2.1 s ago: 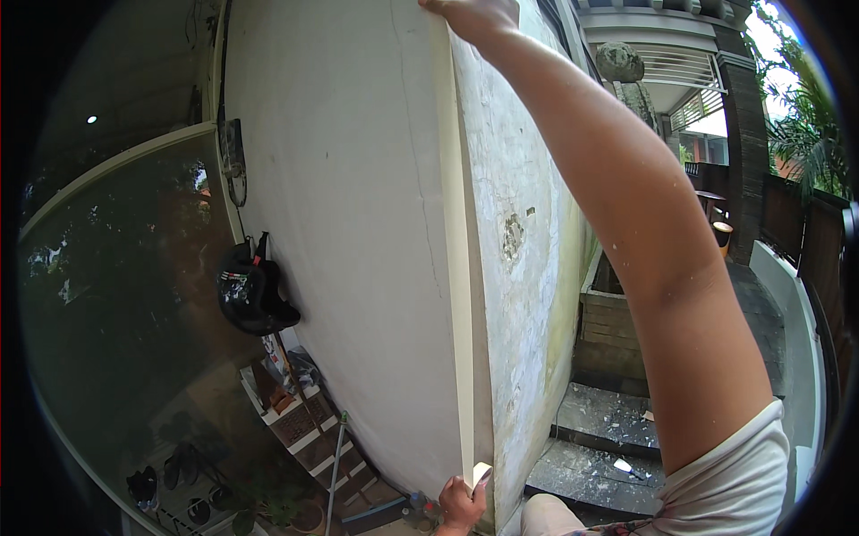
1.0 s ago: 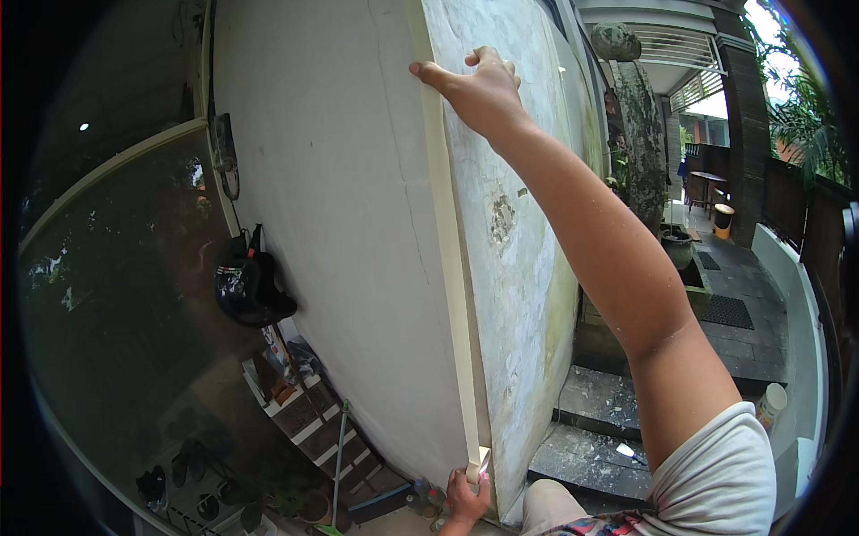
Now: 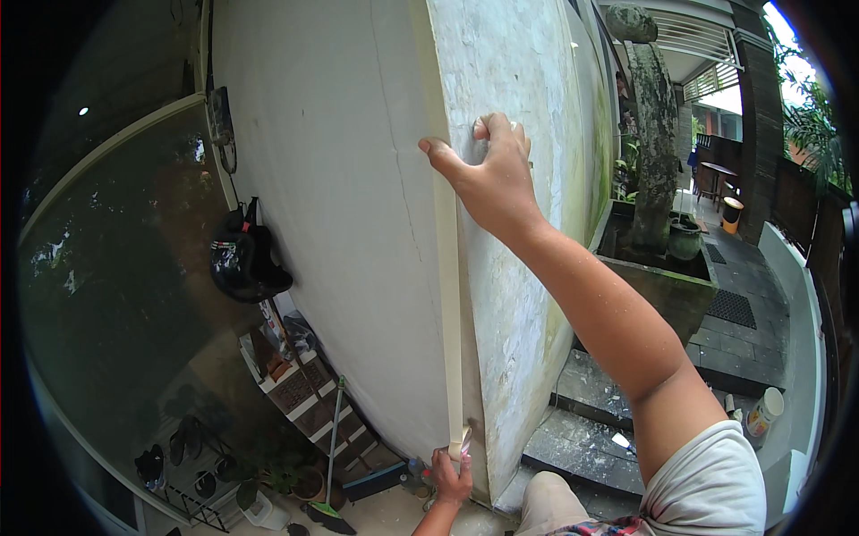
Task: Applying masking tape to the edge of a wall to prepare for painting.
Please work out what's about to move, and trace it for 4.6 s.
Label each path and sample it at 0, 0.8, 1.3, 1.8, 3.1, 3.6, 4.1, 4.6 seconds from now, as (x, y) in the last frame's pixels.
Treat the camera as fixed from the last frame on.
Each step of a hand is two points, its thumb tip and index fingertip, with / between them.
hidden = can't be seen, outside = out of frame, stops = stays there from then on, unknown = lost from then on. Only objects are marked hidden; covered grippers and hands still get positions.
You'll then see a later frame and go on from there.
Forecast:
roll of cream masking tape: (462, 446) (471, 450) (468, 471) (452, 479) (475, 450) (473, 453) (473, 444) (473, 444)
left hand: (469, 457)/(456, 453) (473, 461)/(465, 460) (466, 482)/(457, 474) (452, 491)/(444, 484) (476, 458)/(468, 460) (473, 460)/(464, 464) (475, 451)/(467, 455) (473, 451)/(466, 452)
right hand: (427, 151)/(477, 142) (458, 293)/(494, 278) (462, 316)/(483, 323) (454, 329)/(467, 335) (473, 310)/(492, 329) (466, 312)/(483, 331) (467, 300)/(502, 320) (442, 126)/(499, 143)

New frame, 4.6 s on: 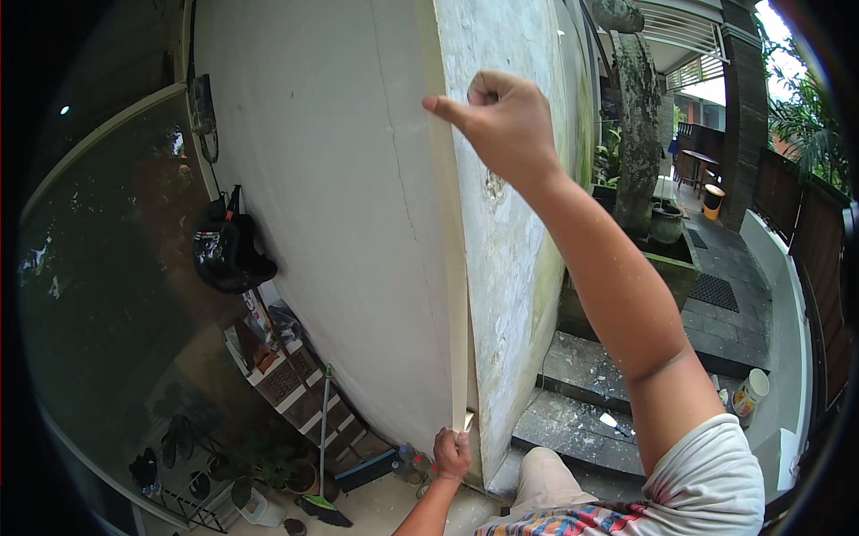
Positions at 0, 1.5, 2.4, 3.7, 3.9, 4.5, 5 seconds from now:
roll of cream masking tape: (464, 426) (463, 437) (468, 444) (459, 463) (459, 461) (461, 457) (465, 453)
left hand: (466, 433)/(459, 435) (462, 442)/(458, 444) (470, 453)/(474, 452) (459, 473)/(460, 479) (459, 471)/(458, 477) (458, 467)/(459, 471) (463, 461)/(461, 467)
right hand: (435, 108)/(492, 124) (462, 273)/(491, 287) (471, 330)/(498, 340) (466, 353)/(476, 361) (466, 351)/(477, 360) (469, 347)/(481, 357) (471, 339)/(490, 340)

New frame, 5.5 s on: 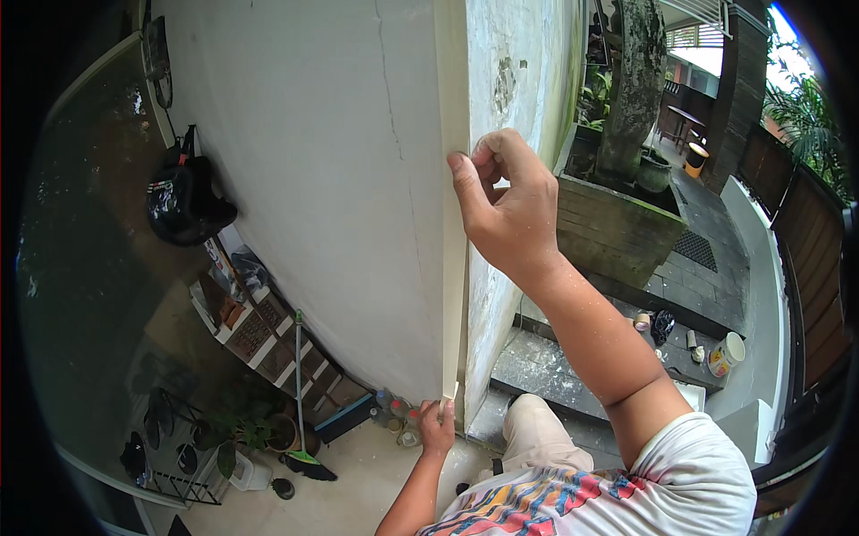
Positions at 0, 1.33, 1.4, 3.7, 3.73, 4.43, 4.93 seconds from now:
roll of cream masking tape: (450, 397) (453, 394) (450, 393) (457, 422) (461, 424) (458, 428) (455, 420)
left hand: (451, 403)/(449, 411) (456, 390)/(455, 399) (454, 388)/(454, 396) (441, 424)/(450, 434) (442, 428)/(450, 438) (453, 429)/(456, 440) (453, 422)/(453, 432)
right hand: (455, 163)/(480, 168) (468, 213)/(497, 212) (467, 221)/(494, 217) (447, 298)/(470, 278) (450, 297)/(473, 279) (463, 293)/(477, 307) (457, 297)/(475, 310)

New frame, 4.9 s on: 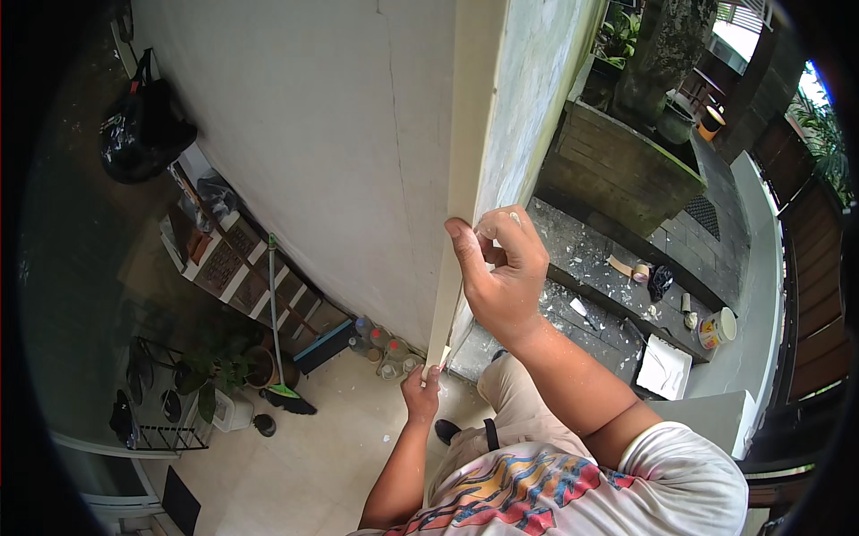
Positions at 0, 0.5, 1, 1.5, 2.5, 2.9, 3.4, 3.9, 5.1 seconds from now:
roll of cream masking tape: (438, 363) (441, 361) (442, 344) (443, 348) (435, 352) (435, 336) (436, 338) (437, 342) (440, 362)
left hand: (436, 365)/(435, 376) (440, 361)/(441, 369) (441, 345)/(444, 356) (442, 349)/(444, 354) (436, 354)/(433, 366) (439, 334)/(439, 340) (439, 334)/(438, 344) (439, 341)/(438, 353) (441, 361)/(439, 372)
right hand: (453, 230)/(476, 248) (459, 227)/(491, 244) (469, 148)/(514, 164) (478, 50)/(548, 66) (484, 33)/(519, 17) (488, 45)/(525, 24) (471, 135)/(517, 112) (463, 197)/(500, 181) (463, 228)/(476, 225)

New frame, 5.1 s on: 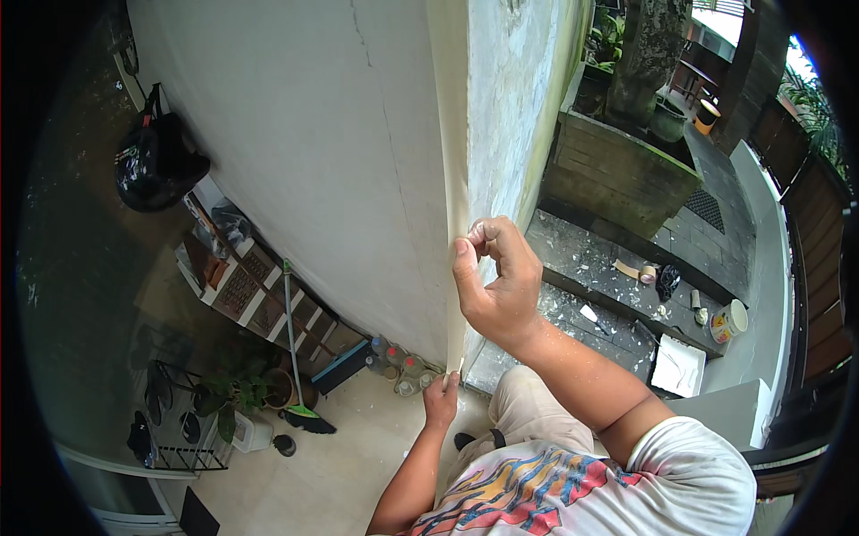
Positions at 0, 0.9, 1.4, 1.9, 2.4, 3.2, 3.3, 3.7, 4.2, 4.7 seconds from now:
roll of cream masking tape: (454, 374) (450, 367) (450, 356) (448, 357) (444, 358) (435, 384) (429, 386) (439, 373) (445, 367) (447, 366)
left hand: (455, 373)/(453, 384) (451, 366)/(451, 372) (450, 356)/(451, 363) (450, 353)/(451, 366) (446, 356)/(447, 369) (435, 384)/(436, 393) (432, 384)/(434, 395) (440, 371)/(441, 388) (446, 364)/(447, 380) (447, 363)/(449, 379)
right hand: (460, 244)/(471, 240) (464, 243)/(472, 241) (462, 197)/(487, 191) (451, 122)/(480, 132) (461, 193)/(478, 187) (444, 222)/(457, 222) (442, 224)/(456, 225) (447, 208)/(464, 216) (454, 207)/(471, 218) (454, 206)/(474, 219)

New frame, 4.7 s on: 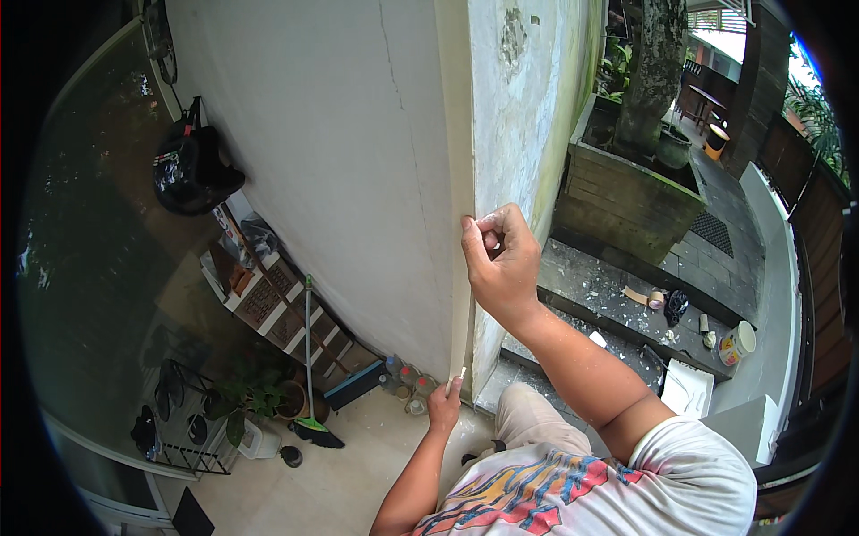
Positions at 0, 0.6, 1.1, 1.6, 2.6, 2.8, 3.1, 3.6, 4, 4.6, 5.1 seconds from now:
roll of cream masking tape: (458, 381) (459, 380) (459, 380) (457, 378) (457, 373) (454, 375) (455, 373) (451, 370) (466, 381) (460, 384) (448, 409)
left hand: (458, 377)/(459, 393) (460, 377)/(460, 390) (461, 377)/(460, 388) (459, 375)/(459, 386) (460, 370)/(459, 383) (458, 371)/(458, 383) (458, 370)/(458, 382) (454, 367)/(455, 377) (466, 383)/(468, 391) (459, 387)/(461, 402) (452, 405)/(449, 420)

